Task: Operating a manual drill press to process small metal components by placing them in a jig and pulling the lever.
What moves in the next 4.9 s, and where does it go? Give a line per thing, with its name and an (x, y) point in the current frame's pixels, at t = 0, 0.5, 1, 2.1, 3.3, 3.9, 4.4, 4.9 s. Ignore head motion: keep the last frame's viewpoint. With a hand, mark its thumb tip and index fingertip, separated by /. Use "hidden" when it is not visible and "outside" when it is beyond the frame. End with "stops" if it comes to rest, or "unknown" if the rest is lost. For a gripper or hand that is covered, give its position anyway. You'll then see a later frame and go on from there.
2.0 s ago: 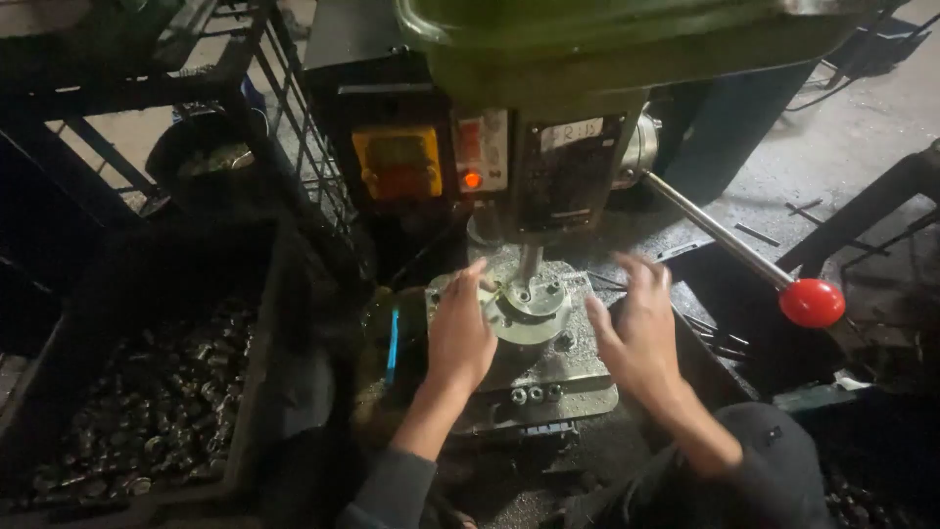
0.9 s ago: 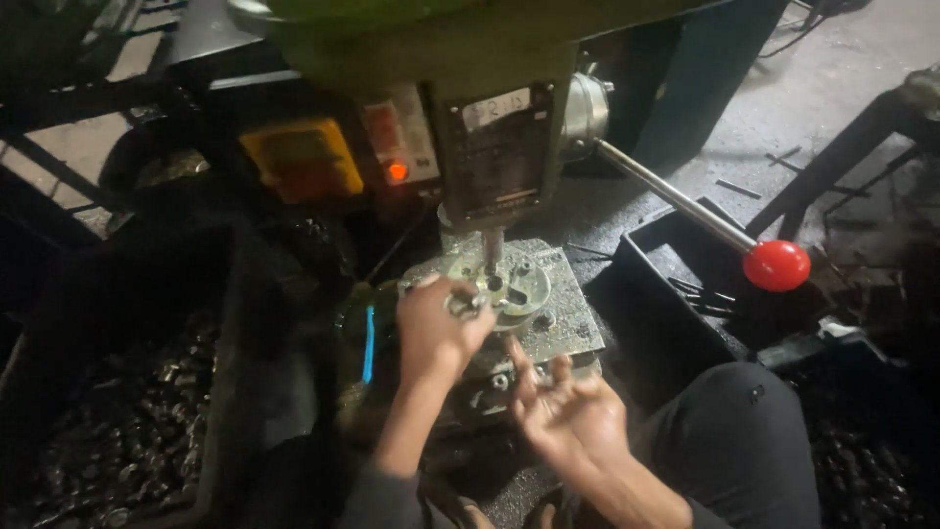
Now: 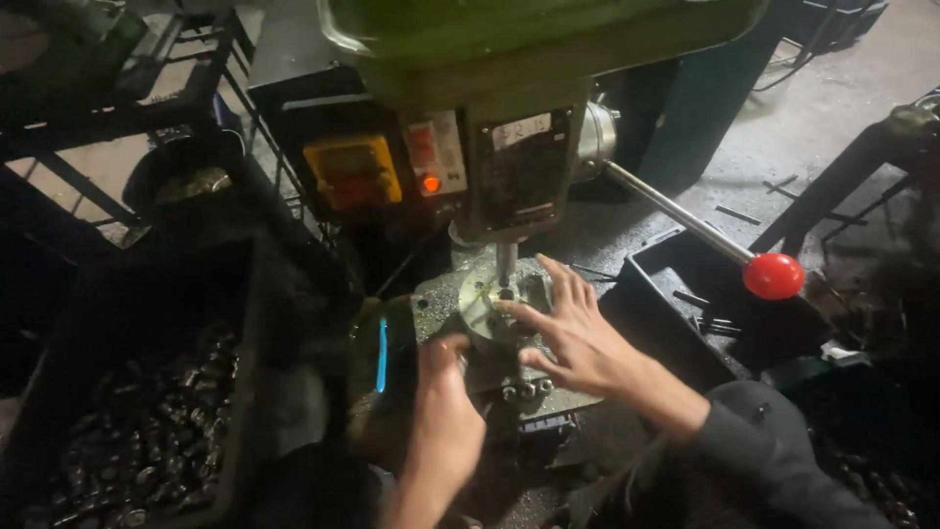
blue toothbrush: (382, 347) (382, 347) (382, 347) hidden (355, 308) (470, 324) (493, 329) (399, 329)
drill press feed lever with red knob: (687, 220) (687, 220) (687, 220) (687, 220) (687, 220) (675, 195) (656, 155) (668, 215)
curved metal jig latch: (515, 322) (533, 313) (533, 313) (514, 300) stops
left hand: (454, 397)/(471, 345) (493, 300)/(488, 254) (501, 294)/(499, 260) (422, 302)/(426, 276) (372, 376)/(350, 325) (466, 364)/(465, 326) (488, 367)/(485, 326) (404, 367)/(403, 331)
right hand: (519, 357)/(497, 300) (567, 340)/(579, 294) (565, 341)/(560, 303) (558, 367)/(541, 331) (591, 389)/(588, 354) unknown

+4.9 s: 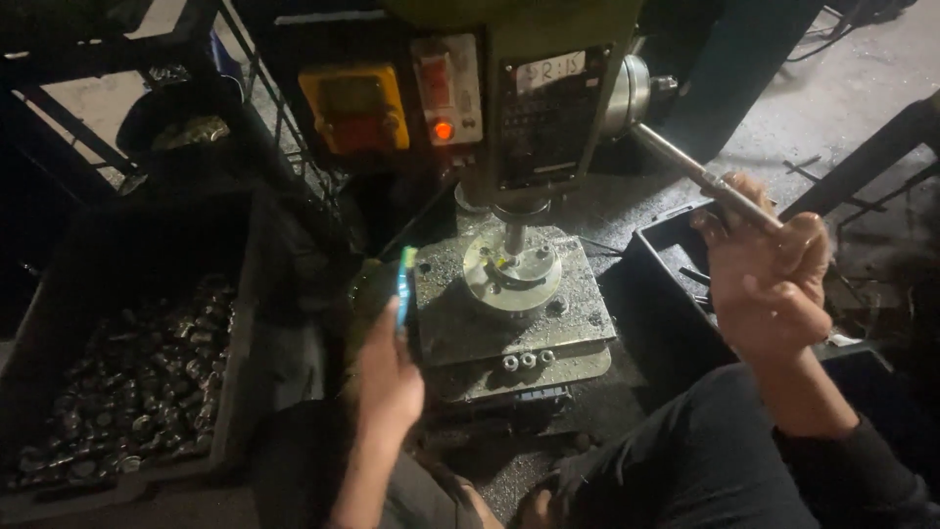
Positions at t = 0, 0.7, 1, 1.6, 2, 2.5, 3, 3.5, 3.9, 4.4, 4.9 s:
blue toothbrush: (402, 294) (382, 294) (380, 298) (378, 303) (379, 304) (379, 313) stops
small metal component: hidden hidden hidden hidden hidden hidden hidden hidden hidden (145, 408) (397, 375)
left hand: (407, 332)/(406, 296) (389, 340)/(373, 302) (390, 326)/(351, 304) (388, 330)/(359, 307) (377, 331)/(358, 298) (211, 348)/(156, 348) (142, 408)/(140, 423) (147, 438)/(147, 445) (176, 433)/(187, 422) (142, 413)/(160, 393) (397, 354)/(419, 352)
right hand: (756, 295)/(784, 269) (606, 367)/(578, 336) (581, 376)/(542, 361) (580, 376)/(548, 374) (580, 377)/(549, 376) (589, 380)/(550, 374) (582, 374)/(546, 374) (583, 376)/(546, 375) (577, 379)/(541, 377) (555, 376)/(537, 331) (535, 314)/(515, 264)

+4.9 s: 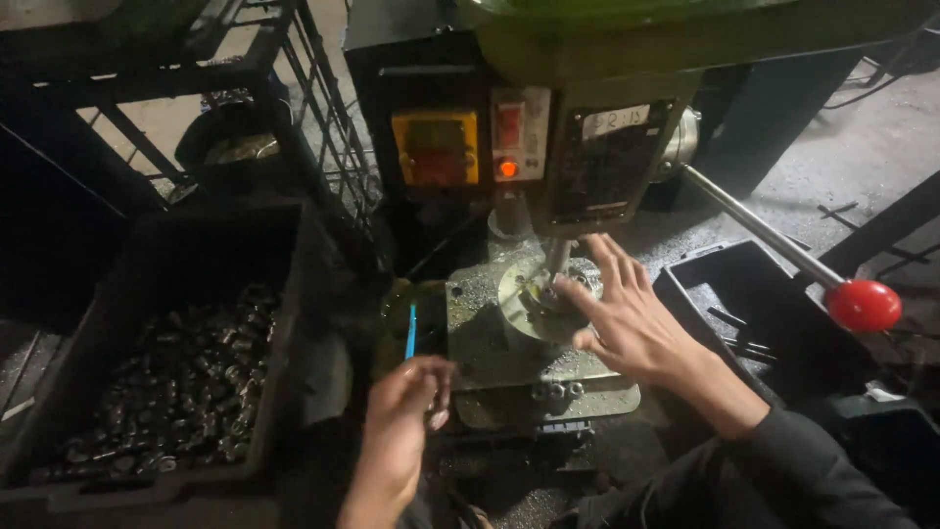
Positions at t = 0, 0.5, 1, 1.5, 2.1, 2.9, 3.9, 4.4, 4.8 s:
curved metal jig latch: (549, 301) (552, 307) (575, 315) (575, 315) (575, 315) (569, 318) (582, 314) (582, 314) (566, 310)
small metal component: (430, 394) hidden hidden hidden hidden (473, 390) (527, 277) (536, 274) (547, 291)
left hand: (432, 373)/(452, 373) (482, 329)/(514, 317) (511, 310)/(533, 279) (544, 295)/(536, 294) (545, 384)/(559, 338) (478, 402)/(495, 359) (542, 286)/(530, 242) (540, 293)/(540, 258) (488, 294)/(497, 258)
right hand: (571, 342)/(550, 292) (578, 314)/(579, 260) (607, 385)/(595, 345) (579, 369)/(597, 337) (780, 403)/(772, 379) (561, 325)/(569, 255) (609, 306)/(615, 305) (614, 332)/(615, 307) (606, 344)/(604, 314)

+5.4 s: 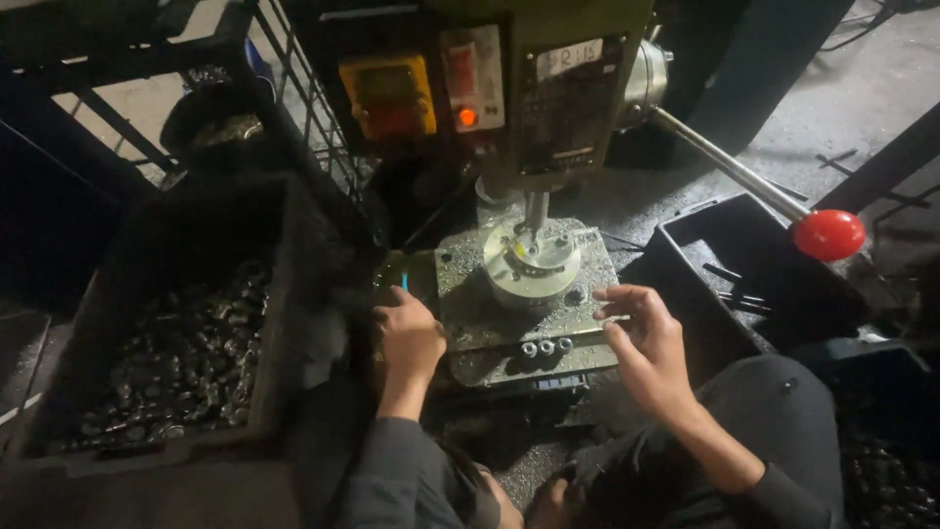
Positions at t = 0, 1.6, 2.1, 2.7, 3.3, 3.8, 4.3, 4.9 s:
blue toothbrush: (404, 285) (431, 291) (508, 288) (452, 280) (398, 286) (397, 292) (394, 309) (394, 309)
drill press feed lever with red knob: (737, 170) (737, 170) (725, 163) (702, 150) (682, 165) (716, 170) stops
left hand: (427, 317)/(393, 292) (437, 326)/(427, 295) (505, 325)/(500, 285) (457, 333)/(445, 283) (413, 313)/(381, 281) (407, 324)/(379, 294) (376, 339)/(339, 316) (183, 402)/(167, 411)
right hand: (604, 325)/(605, 290) (834, 9)/(820, 11) unknown

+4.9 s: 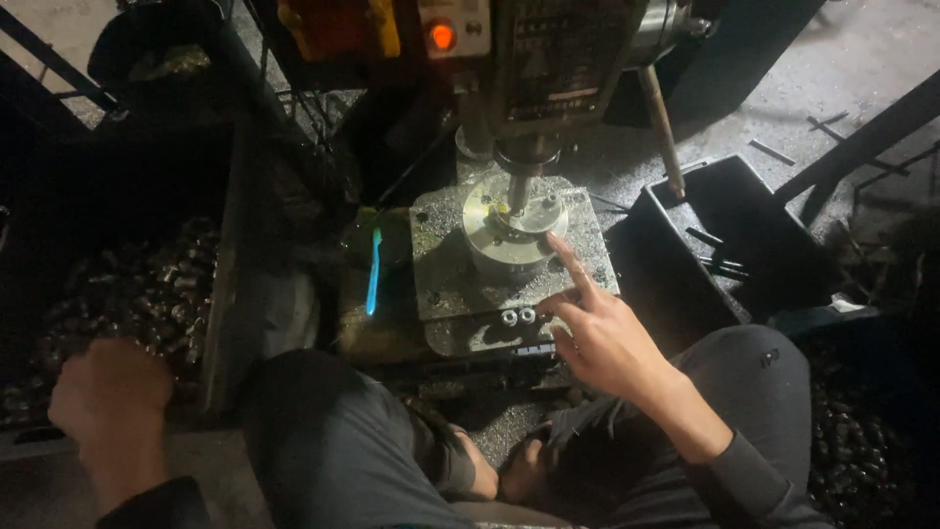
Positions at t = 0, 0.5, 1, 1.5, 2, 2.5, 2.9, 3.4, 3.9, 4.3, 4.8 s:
curved metal jig latch: (526, 228) (526, 228) (526, 228) (526, 228) (526, 228) (526, 228) (526, 228) (526, 228) (534, 225) (535, 227) (555, 237)
left hand: (141, 370)/(124, 379) (160, 371)/(169, 374) (134, 352)/(133, 307) (430, 342)/(444, 316) (426, 363)/(460, 319) (429, 352)/(461, 319) (432, 355)/(461, 313) (493, 251)/(513, 228) (472, 224)/(494, 172) (472, 228)/(496, 198) (528, 223)/(517, 212)
right hand: (560, 328)/(544, 319) (557, 332)/(543, 314) (557, 333)/(548, 320) (557, 333)/(543, 319) (552, 329)/(541, 308) (553, 325)/(550, 276) (552, 297)/(567, 242) (582, 232)/(607, 197) (564, 318)/(581, 286) (551, 314)/(583, 285) (550, 310)/(572, 286)

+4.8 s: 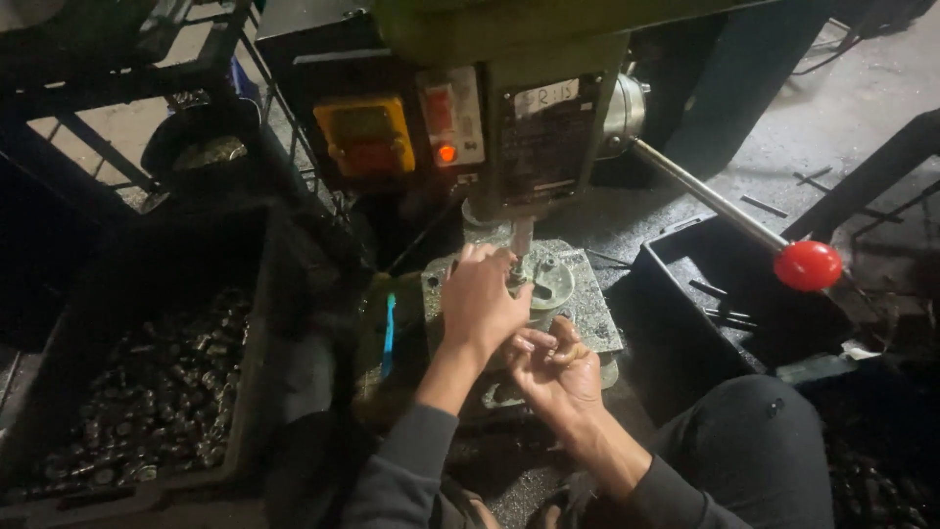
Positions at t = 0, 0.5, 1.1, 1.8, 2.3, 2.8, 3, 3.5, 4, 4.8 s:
small metal component: (519, 275) (515, 274) (555, 354) hidden hidden hidden hidden hidden hidden hidden
small metal component: hidden hidden hidden (474, 386) (467, 417) (475, 339) (481, 283) (505, 270) stops
left hand: (528, 283)/(517, 274) (525, 286)/(511, 273) (576, 365)/(559, 340) (472, 396)/(490, 372) (475, 424)/(475, 389) (493, 342)/(476, 317) (510, 285)/(478, 248) (507, 274)/(507, 230) (518, 282)/(509, 227) (500, 279)/(512, 256)
right hand: (552, 364)/(572, 341) (577, 342)/(573, 316) (610, 352)/(564, 361) (651, 364)/(641, 323) (525, 319)/(536, 240) (561, 292)/(584, 229) (585, 325)/(596, 289) (597, 364)/(596, 334) (593, 366)/(584, 339) (589, 373)/(580, 350)

